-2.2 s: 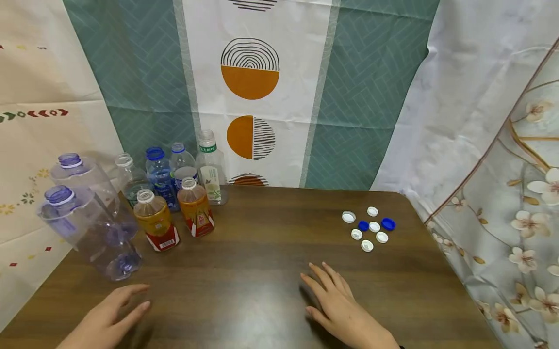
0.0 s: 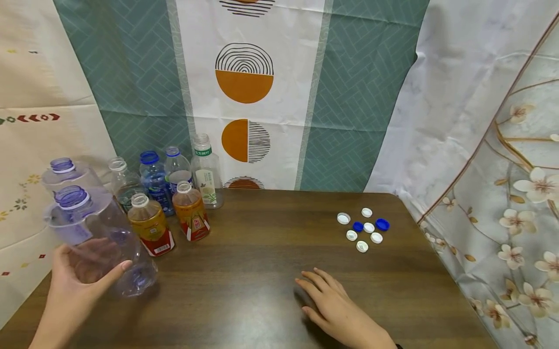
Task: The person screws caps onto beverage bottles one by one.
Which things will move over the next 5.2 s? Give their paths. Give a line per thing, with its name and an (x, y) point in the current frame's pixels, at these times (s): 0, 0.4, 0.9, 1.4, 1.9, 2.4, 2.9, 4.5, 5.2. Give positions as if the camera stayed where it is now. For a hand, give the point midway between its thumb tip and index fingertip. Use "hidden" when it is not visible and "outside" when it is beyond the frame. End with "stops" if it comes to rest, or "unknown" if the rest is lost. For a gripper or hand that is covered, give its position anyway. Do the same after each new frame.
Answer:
tall clear purple-tinted bottle: (105, 243) (165, 225) (246, 217) (269, 214) (275, 215) (276, 222) (276, 225) stops
white bottle cap with red print: (376, 238) (376, 238) (376, 238) (376, 238) (376, 238) (376, 238) (376, 238) hidden (369, 214)
left hand: (106, 251) (169, 231) (242, 222) (266, 217) (272, 219) (275, 223) (275, 227) stops
right hand: (297, 295) (292, 293) (289, 291) (286, 291) (285, 284) (302, 257) (336, 226) unknown

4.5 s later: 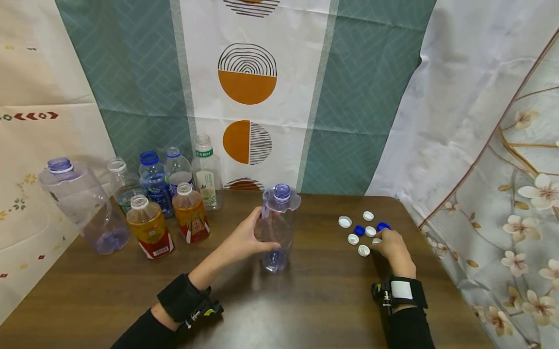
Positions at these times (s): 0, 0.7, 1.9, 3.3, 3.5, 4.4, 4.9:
white bottle cap with red print: hidden (372, 218) (329, 219) (281, 186) (281, 186) (279, 191) (277, 192)

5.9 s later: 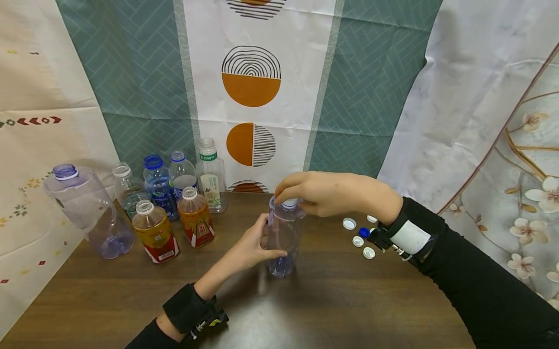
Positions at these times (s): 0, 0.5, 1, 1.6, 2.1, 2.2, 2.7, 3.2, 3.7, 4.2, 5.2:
tall clear purple-tinted bottle: (284, 237) (284, 239) (284, 238) (284, 239) (284, 238) (285, 238) (284, 238) (285, 237) (286, 237) (276, 221) (257, 181)
white bottle cap with red print: (289, 202) (289, 204) (287, 203) (289, 204) (289, 203) (289, 203) (288, 202) (290, 199) (291, 198) (279, 182) (257, 144)
left hand: (280, 234) (281, 236) (282, 236) (281, 236) (281, 236) (281, 236) (281, 236) (281, 237) (281, 236) (271, 219) (251, 180)
right hand: (287, 203) (285, 204) (283, 203) (284, 205) (284, 204) (284, 204) (285, 203) (314, 216) (326, 252) (326, 264) (329, 260)

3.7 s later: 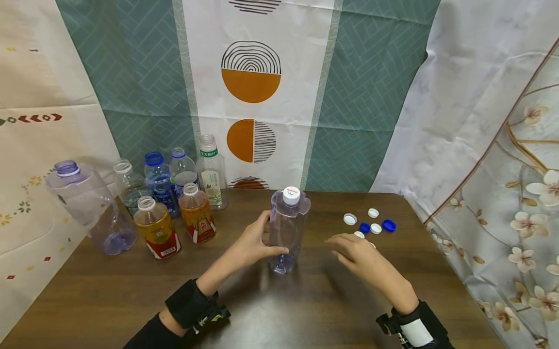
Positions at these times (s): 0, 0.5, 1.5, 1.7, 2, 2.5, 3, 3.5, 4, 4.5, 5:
tall clear purple-tinted bottle: (286, 233) (277, 217) (257, 178) stops
white bottle cap with red print: (291, 194) (279, 178) (257, 140) stops
left hand: (282, 232) (272, 215) (251, 176) (246, 183) (243, 197) (227, 234) (161, 260) (137, 247) (146, 231) (152, 227) (158, 228)
right hand: (327, 247) (327, 259) (330, 256) (332, 253) (331, 252) (332, 252) (331, 255) (329, 261) stops

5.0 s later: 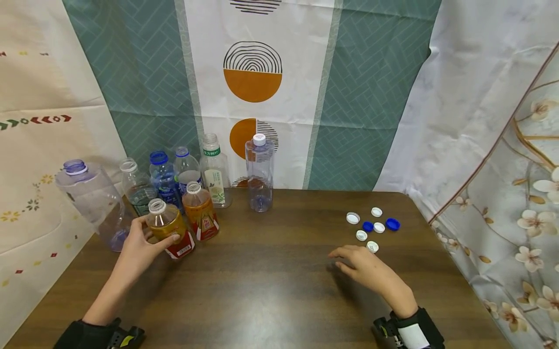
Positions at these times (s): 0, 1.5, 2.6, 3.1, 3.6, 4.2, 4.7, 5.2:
small tea bottle with yellow and red label: (169, 230) (292, 243) (293, 250) stops
white bottle cap: (372, 247) (372, 247) (371, 247) (372, 251) (370, 248) (339, 231) (304, 213) (296, 221)
left hand: (162, 226) (289, 237) (292, 245) stops
right hand: (331, 260) (328, 263) (364, 242) (364, 253) (364, 249) (333, 231) (300, 215) (296, 227)

